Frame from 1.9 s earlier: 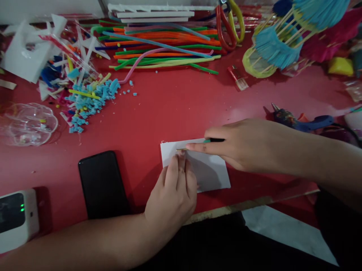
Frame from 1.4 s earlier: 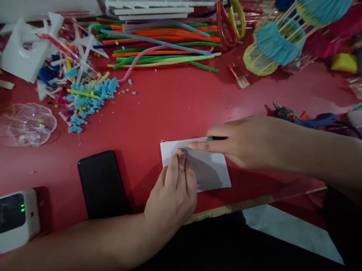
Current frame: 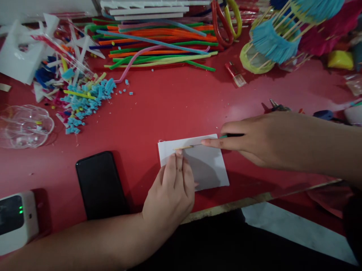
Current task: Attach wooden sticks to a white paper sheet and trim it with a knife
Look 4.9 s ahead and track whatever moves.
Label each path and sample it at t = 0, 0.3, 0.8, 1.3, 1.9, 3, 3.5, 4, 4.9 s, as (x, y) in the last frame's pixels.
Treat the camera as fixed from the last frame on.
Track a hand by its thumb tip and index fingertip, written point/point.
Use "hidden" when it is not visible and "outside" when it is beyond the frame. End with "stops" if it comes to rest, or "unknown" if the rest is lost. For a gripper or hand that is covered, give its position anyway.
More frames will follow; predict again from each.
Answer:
black and green utility knife: (229, 135) (229, 136) (233, 128) (236, 120) stops
short wooden stick: (183, 148) (184, 148) (184, 148) (184, 147) (193, 128) (193, 141) (188, 150) (191, 150) (191, 149)
left hand: (196, 181)/(184, 160) (196, 181)/(184, 160) (196, 181)/(185, 159) (196, 180)/(187, 161) (189, 192)/(196, 188) (176, 172)/(176, 149) (192, 183)/(175, 157) (201, 183)/(192, 164) (197, 182)/(193, 165)

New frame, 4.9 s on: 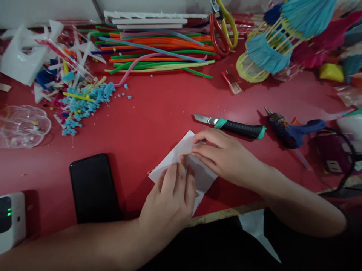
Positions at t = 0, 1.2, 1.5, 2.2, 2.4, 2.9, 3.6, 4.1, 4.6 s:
black and green utility knife: (232, 126) (232, 126) (232, 126) (227, 135) (222, 144) (223, 139) stops
right hand: (198, 153)/(196, 161) (199, 153)/(195, 159) (197, 152)/(194, 156) (224, 148)/(200, 137) (222, 153)/(196, 146) (223, 148)/(197, 152) (228, 145)/(197, 152) stops

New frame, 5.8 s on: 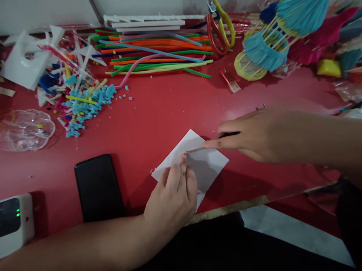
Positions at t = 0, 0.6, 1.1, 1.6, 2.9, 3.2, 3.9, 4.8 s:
black and green utility knife: (227, 135) (225, 137) (222, 138) (222, 140) (233, 138) (236, 136) (254, 125) (224, 120)
short wooden stick: (191, 151) (191, 151) (190, 152) (189, 152) (191, 151) (191, 152) (191, 152) (161, 124)
left hand: (194, 183)/(187, 166) (192, 183)/(187, 167) (196, 184)/(186, 169) (188, 182)/(185, 168) (189, 182)/(185, 166) (190, 182)/(185, 166) (196, 185)/(186, 167) (162, 142)/(156, 133)
right hand: (235, 141)/(205, 148) (231, 144)/(201, 148) (228, 146)/(199, 150) (224, 149)/(201, 151) (239, 145)/(207, 147) unknown

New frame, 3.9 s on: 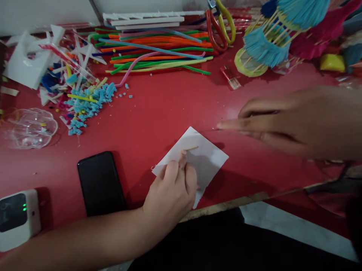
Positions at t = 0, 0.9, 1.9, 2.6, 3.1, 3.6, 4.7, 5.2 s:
white paper sheet: (191, 166) (191, 166) (139, 85) (166, 120) (185, 152) (184, 155) stops
black and green utility knife: (252, 120) (221, 114) (219, 111) (239, 103) (230, 118) (224, 123) (220, 123) (220, 123)
short wooden stick: (191, 149) (161, 121) hidden hidden (152, 119) stops
left hand: (196, 181)/(186, 164) (162, 139)/(156, 130) (143, 128)/(132, 123) (160, 146)/(154, 130) (173, 168)/(169, 149) (138, 144)/(149, 140) (167, 157)/(165, 153) (169, 158)/(165, 155)
right hand: (251, 128)/(225, 124) (217, 115)/(208, 103) (214, 115)/(211, 104) (247, 93)/(241, 80) (223, 100)/(225, 98) (214, 106)/(215, 103) (206, 11)/(212, 4) unknown

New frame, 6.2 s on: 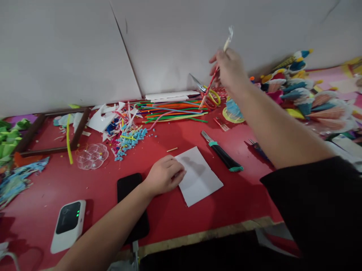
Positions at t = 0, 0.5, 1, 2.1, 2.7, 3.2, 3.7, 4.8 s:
long wooden chopstick: (218, 69) (211, 103) (172, 153) (171, 149) (186, 155) (202, 135) (207, 149) (215, 144)
long wooden chopstick: (219, 70) (212, 104) (171, 151) (169, 149) (182, 152) (182, 151) (179, 146) (208, 150)
clear and red plastic chopstick wrapper: (217, 71) (207, 115) (191, 137) (127, 119) (170, 139) stops
left hand: (185, 172)/(183, 175) (186, 174)/(185, 176) (163, 154)/(164, 163) (165, 154)/(160, 170) (172, 157)/(169, 170) (177, 159)/(179, 157) (173, 151)/(175, 148) (200, 164)/(199, 162)
right hand: (217, 57)/(209, 63) (207, 104)/(201, 103) (175, 149)/(179, 147) (144, 124)/(127, 121) (192, 150)/(189, 152) (211, 151)/(208, 151) (208, 156)/(205, 146) (210, 159)/(207, 152)

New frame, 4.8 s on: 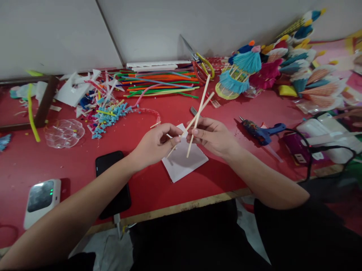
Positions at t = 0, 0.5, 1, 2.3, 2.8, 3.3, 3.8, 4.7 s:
long wooden chopstick: (198, 117) (217, 41) hidden (175, 153) (178, 152) (175, 153) stops
long wooden chopstick: (191, 125) (219, 41) hidden (212, 93) stops
left hand: (181, 140)/(181, 138) (149, 123)/(161, 120) (149, 117)/(160, 111) (170, 161)/(176, 154) (169, 161)/(180, 153) (167, 161)/(175, 156) (168, 166)/(177, 158) (173, 173)/(177, 158)
right hand: (192, 132)/(189, 126) (205, 60)/(206, 61) unknown

